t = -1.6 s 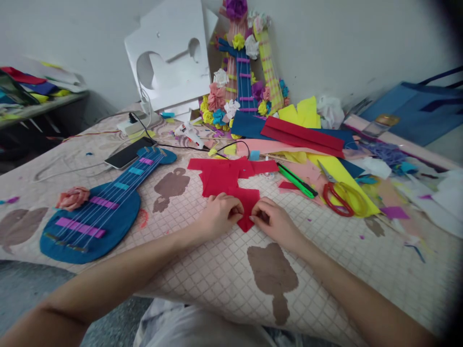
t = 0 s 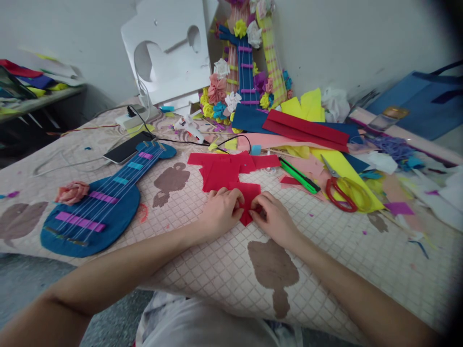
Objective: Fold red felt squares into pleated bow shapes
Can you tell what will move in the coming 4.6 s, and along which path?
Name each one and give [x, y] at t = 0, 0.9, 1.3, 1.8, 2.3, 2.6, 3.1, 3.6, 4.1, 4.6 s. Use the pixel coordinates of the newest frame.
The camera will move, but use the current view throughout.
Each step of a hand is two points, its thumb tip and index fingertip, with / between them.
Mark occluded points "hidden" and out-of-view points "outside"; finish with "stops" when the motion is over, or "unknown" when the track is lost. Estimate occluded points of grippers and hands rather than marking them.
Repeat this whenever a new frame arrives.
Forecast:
left hand: [238, 210]/[242, 205] [240, 209]/[241, 210] [240, 210]/[241, 210] [238, 209]/[242, 208] [238, 209]/[241, 210] [238, 209]/[241, 209] [238, 209]/[241, 208] [241, 213]/[241, 211] [247, 232]/[241, 212] [241, 211]/[238, 204]
right hand: [254, 211]/[253, 212] [251, 212]/[252, 212] [250, 214]/[251, 210] [253, 210]/[254, 212] [253, 210]/[254, 211] [254, 209]/[254, 211] [253, 210]/[254, 211] [253, 212]/[251, 211] [249, 221]/[251, 212] [244, 219]/[250, 212]

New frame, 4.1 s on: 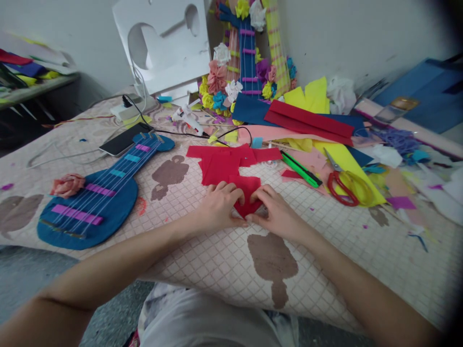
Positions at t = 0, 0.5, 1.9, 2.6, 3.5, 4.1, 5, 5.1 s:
small red felt square: [247, 196] [245, 194] [249, 193] [246, 197] [247, 197] [253, 211] [246, 201] [248, 199]
left hand: [247, 226]/[240, 205] [241, 205]/[238, 197] [248, 215]/[246, 207] [235, 189]/[238, 184] [239, 185]/[236, 175] [242, 200]/[242, 195] [239, 187]/[239, 168] [237, 186]/[240, 165]
right hand: [249, 214]/[251, 205] [244, 212]/[250, 205] [259, 202]/[262, 194] [255, 184]/[258, 178] [265, 190]/[271, 191] [267, 193]/[263, 173] [272, 201]/[261, 198] [273, 202]/[261, 198]

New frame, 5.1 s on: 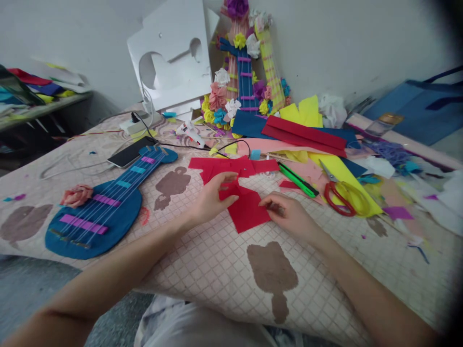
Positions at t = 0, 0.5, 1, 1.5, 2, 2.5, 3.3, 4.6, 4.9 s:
left hand: [237, 196]/[239, 177] [240, 221]/[241, 218] [241, 217]/[242, 219] [245, 217]/[245, 217] [245, 215]/[245, 216] [245, 214]/[245, 214] [244, 214]/[244, 214] [249, 220]/[246, 215] [249, 220]/[245, 215]
right hand: [271, 212]/[260, 208] [272, 218]/[267, 220] [264, 217]/[266, 221] [262, 215]/[266, 219] [260, 214]/[261, 216] [261, 214]/[262, 216] [261, 214]/[262, 215] [262, 216]/[261, 213] [261, 220]/[260, 217]

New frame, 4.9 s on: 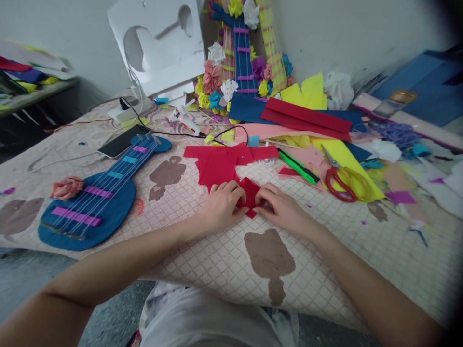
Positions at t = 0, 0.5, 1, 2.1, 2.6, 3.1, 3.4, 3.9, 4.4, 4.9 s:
left hand: [246, 209]/[243, 204] [245, 211]/[243, 203] [252, 225]/[243, 203] [246, 211]/[243, 203] [245, 211]/[243, 203] [246, 211]/[243, 203] [247, 211]/[243, 203] [248, 211]/[243, 203] [254, 210]/[243, 203] [254, 215]/[242, 203]
right hand: [259, 208]/[258, 206] [259, 210]/[258, 206] [257, 221]/[258, 208] [259, 203]/[257, 202] [256, 211]/[256, 205] [256, 206]/[257, 204] [256, 206]/[257, 200] [258, 201]/[258, 203] [258, 202]/[258, 204] [259, 203]/[265, 198]

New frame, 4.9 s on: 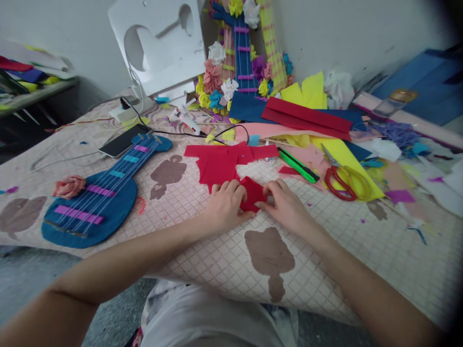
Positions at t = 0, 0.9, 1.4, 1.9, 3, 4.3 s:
left hand: [254, 213]/[243, 202] [236, 201]/[239, 196] [230, 183]/[235, 181] [237, 186]/[241, 184] [233, 188]/[233, 170] [238, 200]/[237, 202]
right hand: [259, 202]/[266, 197] [251, 212]/[255, 209] [268, 187]/[271, 192] [259, 190]/[263, 190] [265, 195]/[258, 191] [261, 202]/[264, 205]

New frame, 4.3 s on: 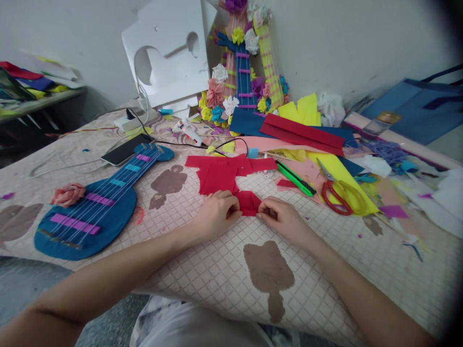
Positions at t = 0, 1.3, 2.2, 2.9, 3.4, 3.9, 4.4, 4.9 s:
left hand: [237, 212]/[236, 214] [235, 210]/[234, 212] [235, 211]/[234, 213] [244, 211]/[240, 210] [233, 211]/[240, 212] [249, 216]/[247, 206] [245, 198]/[240, 204] [200, 155]/[201, 162]
right hand: [260, 214]/[263, 217] [260, 213]/[263, 216] [260, 213]/[262, 215] [255, 212]/[256, 210] [263, 215]/[259, 213] [258, 211]/[262, 209] [257, 209]/[263, 210] [263, 204]/[265, 208]

